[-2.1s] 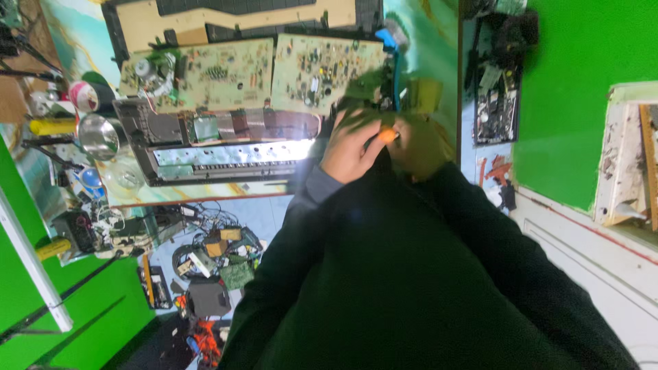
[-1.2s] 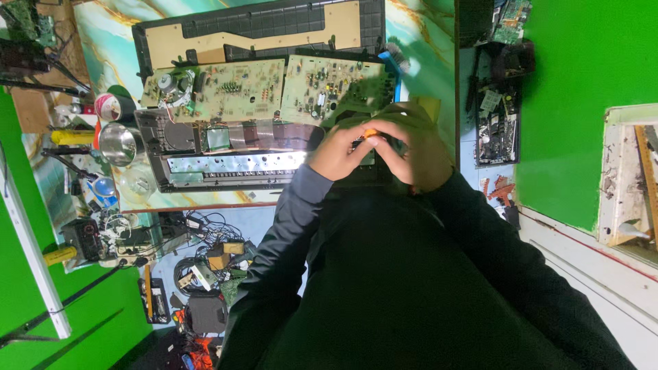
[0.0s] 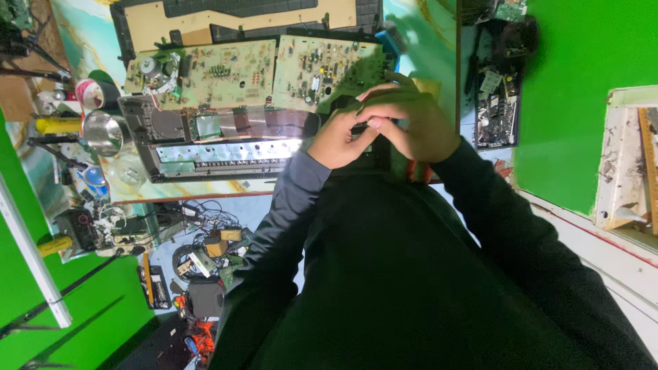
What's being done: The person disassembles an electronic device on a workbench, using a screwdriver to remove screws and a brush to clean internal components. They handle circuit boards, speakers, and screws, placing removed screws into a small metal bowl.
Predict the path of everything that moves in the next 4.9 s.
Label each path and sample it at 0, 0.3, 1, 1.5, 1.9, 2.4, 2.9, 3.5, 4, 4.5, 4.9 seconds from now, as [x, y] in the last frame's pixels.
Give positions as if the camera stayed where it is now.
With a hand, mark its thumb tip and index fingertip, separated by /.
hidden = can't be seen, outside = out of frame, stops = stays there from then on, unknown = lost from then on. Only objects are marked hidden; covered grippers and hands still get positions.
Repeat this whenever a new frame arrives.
orange and black screwdriver: [368, 122] [378, 110] [380, 117] [384, 128] [384, 125] [405, 130] [391, 110] [385, 107] [378, 114] [387, 100] [387, 106]
left hand: [384, 124]/[390, 113] [381, 120]/[377, 107] [400, 118]/[394, 103] [392, 127]/[392, 116] [392, 126]/[388, 113] [390, 131]/[396, 116] [387, 116]/[383, 105] [383, 121]/[387, 107] [384, 121]/[387, 105] [389, 114]/[383, 96] [393, 117]/[395, 88]
right hand: [372, 119]/[365, 117] [370, 116]/[365, 99] [394, 118]/[394, 94] [381, 134]/[374, 119] [394, 124]/[382, 110] [386, 127]/[396, 121] [383, 118]/[400, 100] [384, 112]/[383, 99] [382, 119]/[377, 102] [382, 106]/[387, 80] [386, 112]/[387, 84]

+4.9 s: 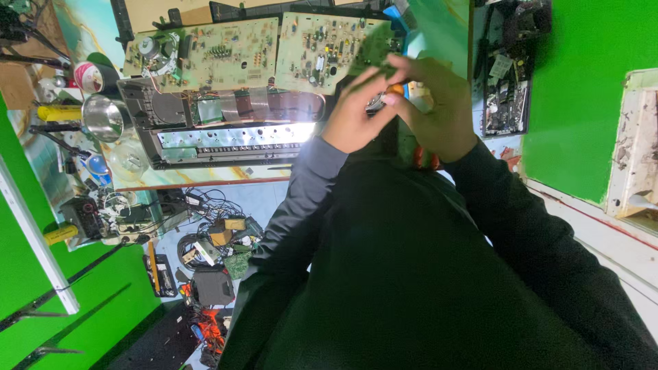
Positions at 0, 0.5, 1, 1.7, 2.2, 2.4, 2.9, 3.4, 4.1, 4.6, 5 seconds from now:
orange and black screwdriver: [392, 90] [391, 87] [387, 83] [399, 95] [405, 106] [401, 98] [404, 95] [405, 93] [392, 109] [397, 106] [398, 113]
left hand: [398, 102]/[400, 71] [390, 104]/[395, 83] [391, 93]/[392, 73] [396, 107]/[401, 86] [406, 111]/[399, 81] [402, 120]/[405, 88] [398, 108]/[401, 89] [398, 107]/[400, 88] [402, 114]/[403, 101] [405, 122]/[409, 101] [401, 122]/[405, 108]
right hand: [390, 97]/[392, 66] [391, 89]/[386, 76] [386, 88]/[386, 76] [403, 100]/[394, 83] [402, 111]/[401, 91] [400, 101]/[405, 87] [414, 98]/[414, 78] [410, 98]/[411, 78] [395, 115]/[391, 101] [401, 109]/[399, 97] [393, 117]/[389, 90]

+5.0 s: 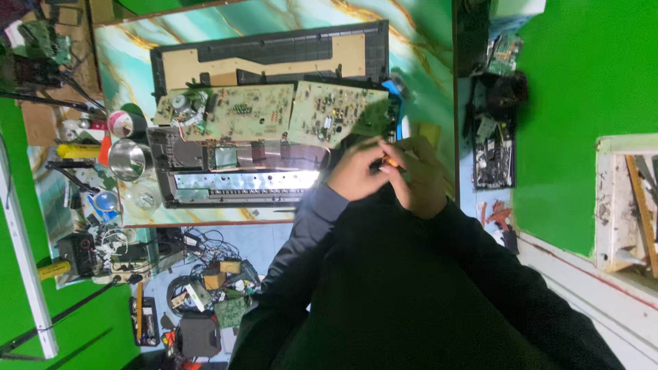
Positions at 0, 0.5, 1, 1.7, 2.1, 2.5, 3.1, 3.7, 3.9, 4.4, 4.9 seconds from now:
orange and black screwdriver: [390, 162] [389, 160] [381, 164] [383, 153] [381, 149] [381, 138] [409, 131] [421, 114] [423, 112] [397, 142] [385, 150]
left hand: [392, 169]/[396, 158] [392, 168]/[392, 150] [384, 171]/[383, 159] [391, 161]/[388, 146] [389, 161]/[387, 144] [392, 147]/[376, 135] [373, 149]/[371, 140] [373, 173]/[377, 158] [373, 172]/[377, 157] [378, 155]/[378, 127] [387, 153]/[384, 130]
right hand: [385, 165]/[383, 143] [389, 165]/[391, 149] [381, 168]/[380, 154] [384, 155]/[384, 140] [386, 149]/[378, 129] [415, 130]/[400, 117] [394, 148]/[388, 144] [391, 138]/[391, 140] [393, 133]/[401, 139] [390, 161]/[389, 157] [384, 155]/[383, 145]

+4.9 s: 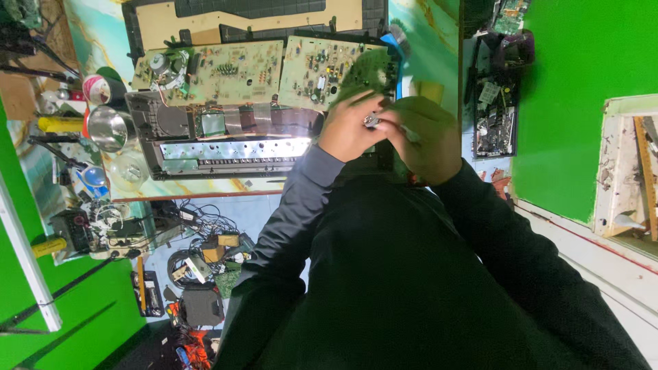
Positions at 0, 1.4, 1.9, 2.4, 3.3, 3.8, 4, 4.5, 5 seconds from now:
orange and black screwdriver: [386, 119] [395, 116] [441, 89] [418, 98] [429, 98] [452, 91] [458, 93] [481, 78] [466, 96]
left hand: [388, 123]/[385, 97] [405, 125]/[402, 114] [366, 132]/[369, 123] [368, 144]/[375, 129] [360, 147]/[369, 135] [373, 135]/[366, 122] [372, 130]/[368, 120] [364, 129]/[365, 119] [362, 121]/[372, 108]
right hand: [385, 124]/[384, 113] [385, 138]/[388, 130] [405, 106]/[401, 106] [392, 110]/[391, 110] [399, 109]/[396, 108] [404, 109]/[401, 108] [402, 110]/[398, 110] [413, 100]/[404, 105] [428, 101]/[408, 96]

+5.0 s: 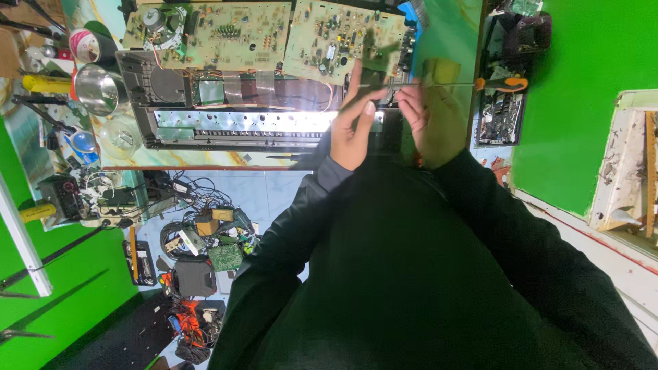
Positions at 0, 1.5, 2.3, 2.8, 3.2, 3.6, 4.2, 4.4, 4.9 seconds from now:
orange and black screwdriver: [479, 84] [271, 221] [133, 312] [60, 281] outside outside outside outside outside
left hand: [371, 105]/[382, 93] [239, 171]/[262, 161] [99, 262]/[121, 254] [35, 240]/[45, 239] outside outside outside outside outside
right hand: [439, 88]/[419, 83] [257, 178]/[236, 162] [90, 270]/[92, 264] [5, 249]/[9, 245] outside outside outside outside outside

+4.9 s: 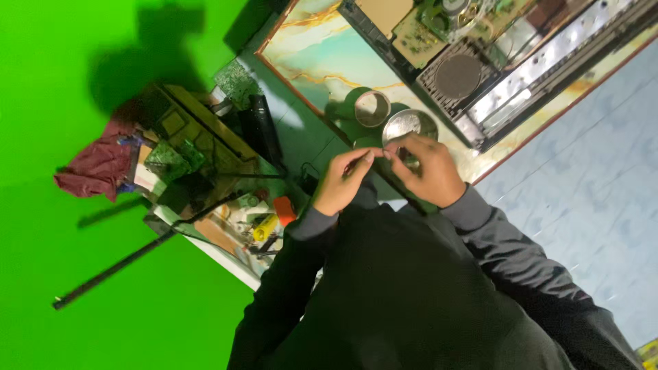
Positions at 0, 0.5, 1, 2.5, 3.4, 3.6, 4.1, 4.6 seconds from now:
orange and black screwdriver: [362, 232] [328, 184] [373, 143] outside outside outside outside outside
left hand: [375, 155]/[385, 154] [354, 130]/[368, 121] [345, 103]/[349, 83] [594, 64]/[590, 86] outside outside outside outside
right hand: [393, 157]/[392, 150] [391, 129]/[391, 119] [371, 160]/[368, 136] outside outside outside outside outside

